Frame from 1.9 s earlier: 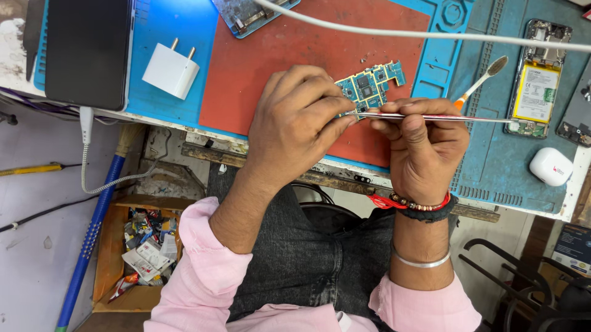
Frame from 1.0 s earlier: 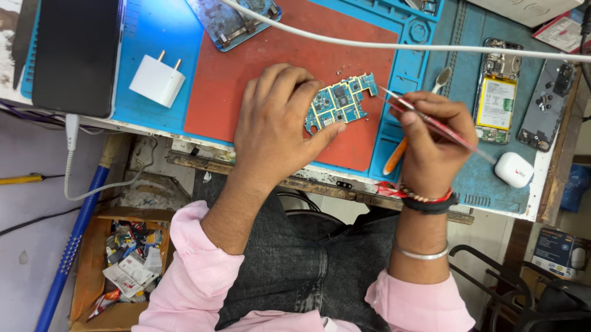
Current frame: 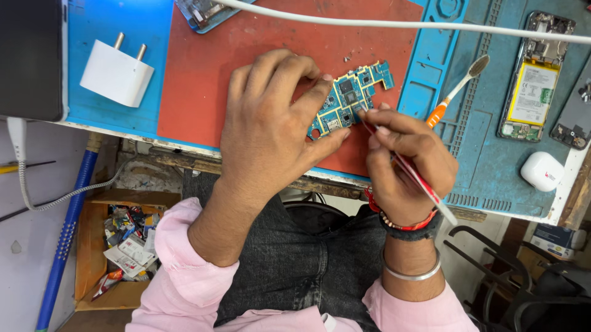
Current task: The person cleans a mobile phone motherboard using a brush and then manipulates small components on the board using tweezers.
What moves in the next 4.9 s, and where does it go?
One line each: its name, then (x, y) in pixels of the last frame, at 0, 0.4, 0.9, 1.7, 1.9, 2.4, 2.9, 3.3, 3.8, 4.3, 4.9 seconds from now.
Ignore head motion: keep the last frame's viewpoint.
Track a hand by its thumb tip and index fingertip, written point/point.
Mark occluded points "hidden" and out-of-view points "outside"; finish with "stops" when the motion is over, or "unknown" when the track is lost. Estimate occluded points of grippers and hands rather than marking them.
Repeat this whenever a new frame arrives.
blue phone motherboard: (345, 98) (344, 104) (344, 106) (341, 106) (342, 109) (339, 108) (341, 110) (340, 110) (342, 110) (340, 121) (344, 119)
red metal tweezers: (408, 168) (409, 174) (412, 168) (412, 160) (411, 160) (410, 155) (414, 157) (417, 160) (412, 160) (437, 163) (433, 165)
left hand: (342, 138)/(326, 84) (342, 140)/(327, 91) (342, 141)/(327, 92) (340, 143)/(328, 92) (341, 144)/(328, 95) (338, 138)/(325, 92) (337, 141)/(327, 94) (338, 141)/(327, 96) (338, 142)/(327, 94) (334, 145)/(341, 95) (331, 142)/(335, 92)
right hand: (377, 134)/(386, 139) (378, 139)/(384, 143) (385, 137)/(383, 136) (385, 123)/(383, 122) (383, 125)/(385, 120) (383, 123)/(392, 115) (383, 124)/(392, 113) (381, 121)/(391, 116) (377, 121)/(391, 118) (405, 134)/(438, 127) (398, 136)/(435, 125)

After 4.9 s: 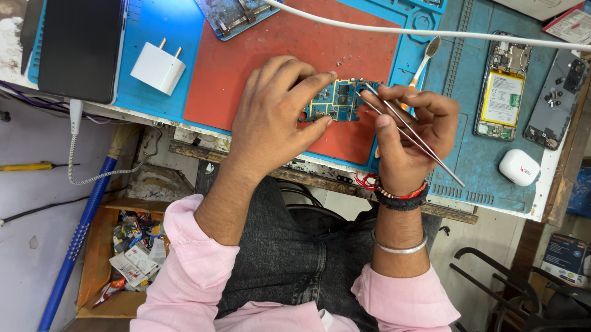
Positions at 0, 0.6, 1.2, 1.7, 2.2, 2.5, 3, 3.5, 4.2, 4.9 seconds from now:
blue phone motherboard: (338, 101) (340, 100) (343, 98) (345, 98) (345, 96) (343, 92) (343, 90) (340, 92) (342, 95) (357, 91)
red metal tweezers: (412, 136) (435, 109) (433, 107) (426, 107) (564, 35) hidden hidden hidden outside outside
orange and white toothbrush: (410, 87) (410, 87) (410, 87) (410, 87) (410, 87) (410, 87) (410, 87) (410, 87) (423, 112) (354, 153)
left hand: (328, 123)/(331, 77) (346, 96)/(326, 83) (347, 92)/(329, 83) (338, 107)/(335, 79) (335, 119)/(334, 74) (334, 114)/(334, 67) (333, 113)/(334, 71) (333, 114)/(333, 73) (334, 119)/(334, 67) (343, 144)/(345, 77)
right hand: (382, 112)/(411, 103) (407, 96)/(431, 81) (400, 93)/(428, 78) (403, 94)/(429, 81) (528, 18)/(545, 17) outside outside unknown

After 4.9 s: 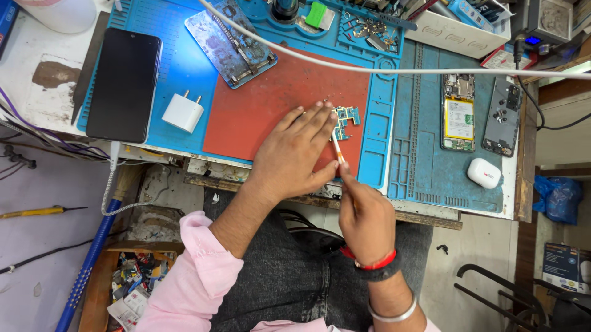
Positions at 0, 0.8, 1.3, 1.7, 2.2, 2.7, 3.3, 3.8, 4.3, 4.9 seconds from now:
blue phone motherboard: (340, 121) (331, 123) (333, 125) (323, 121) (295, 106) (295, 110) (289, 102) (308, 89) (318, 95) (318, 100)
orange and white toothbrush: (343, 164) (354, 170) (363, 179) (408, 128) (387, 126) (343, 155) (360, 134) (395, 71) (392, 76) (394, 87)
left hand: (334, 164)/(330, 111) (326, 137)/(315, 110) (326, 140)/(317, 111) (316, 129)/(311, 108) (289, 103)/(288, 95) (291, 105)/(291, 87) (285, 91)/(278, 77) (301, 85)/(300, 65) (310, 92)/(312, 80) (313, 93)/(317, 83)
right hand: (347, 186)/(343, 165) (359, 190)/(350, 170) (372, 201)/(367, 174) (407, 157)/(408, 121) (404, 132)/(378, 107) (333, 163)/(326, 135) (345, 144)/(330, 112) (390, 79)/(380, 69) (371, 86)/(368, 80) (373, 97)/(370, 93)

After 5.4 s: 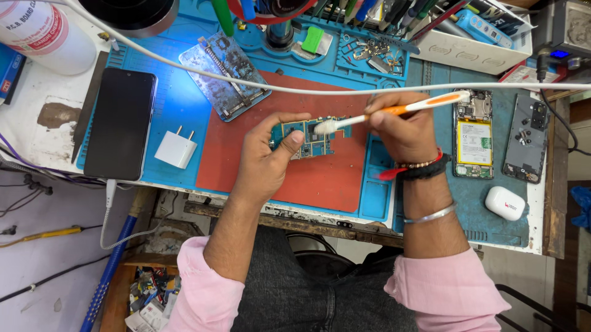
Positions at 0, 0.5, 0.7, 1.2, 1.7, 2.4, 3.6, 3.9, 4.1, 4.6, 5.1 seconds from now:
orange and white toothbrush: (392, 112) (393, 112) (392, 112) (385, 115) (386, 116) (391, 112) (380, 125) (389, 118) (385, 123) stops

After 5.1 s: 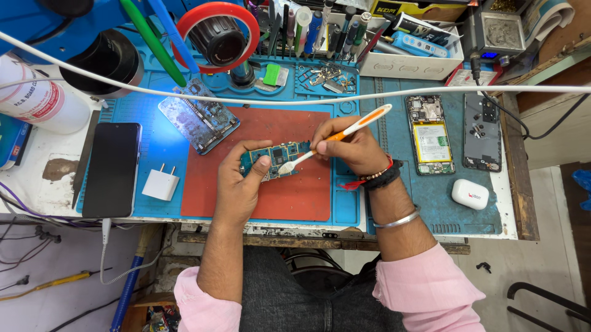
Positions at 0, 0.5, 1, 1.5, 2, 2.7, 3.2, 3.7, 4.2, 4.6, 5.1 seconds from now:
blue phone motherboard: (276, 160) (275, 159) (272, 167) (280, 172) (280, 163) (282, 157) stops
orange and white toothbrush: (335, 137) (333, 132) (331, 138) (339, 137) (348, 131) (355, 126) (349, 119) (337, 97) (300, 123) (305, 122) (305, 127)
left hand: (268, 157)/(270, 146) (272, 158)/(268, 144) (276, 162)/(265, 149) (284, 168)/(271, 149) (288, 177)/(272, 142) (294, 144)/(298, 130) (290, 126)/(294, 119) (285, 128)/(283, 122) (286, 133)/(282, 123) (288, 132)/(280, 123) (289, 137)/(287, 124)
right hand: (321, 142)/(316, 142) (313, 139)/(308, 132) (307, 155)/(299, 140) (303, 154)/(293, 147) (311, 135)/(306, 132) (317, 125)/(312, 119) (333, 119)/(332, 105) (328, 102)/(322, 105) (293, 131)/(295, 122) (294, 131)/(284, 117) (295, 134)/(290, 124)

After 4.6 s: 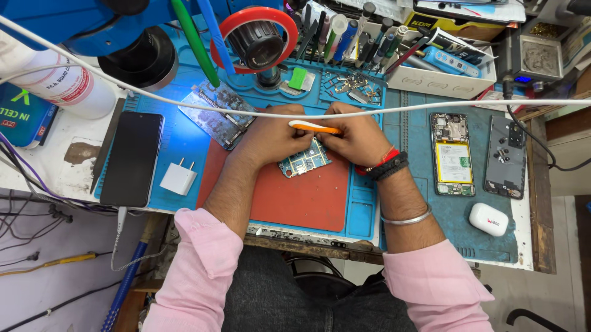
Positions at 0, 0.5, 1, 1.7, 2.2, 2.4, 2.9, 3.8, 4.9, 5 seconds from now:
orange and white toothbrush: (328, 130) (328, 135) (325, 135) (321, 136) (320, 138) (322, 136) (385, 112) (359, 114) (360, 136) (360, 136)
left hand: (310, 138)/(303, 129) (310, 144)/(310, 130) (310, 142)/(306, 132) (308, 143)/(304, 133) (309, 146)/(302, 136) (311, 140)/(305, 132) (318, 158)/(309, 138) (313, 148)/(311, 136) (305, 139)/(305, 134) (306, 142)/(306, 135)
right hand: (316, 138)/(308, 123) (317, 141)/(314, 130) (313, 141)/(308, 129) (323, 139)/(315, 131) (327, 138)/(319, 130) (329, 138)/(320, 130) (366, 104)/(356, 117) (369, 94)/(388, 71) (321, 146)/(331, 139) (320, 152)/(331, 140)

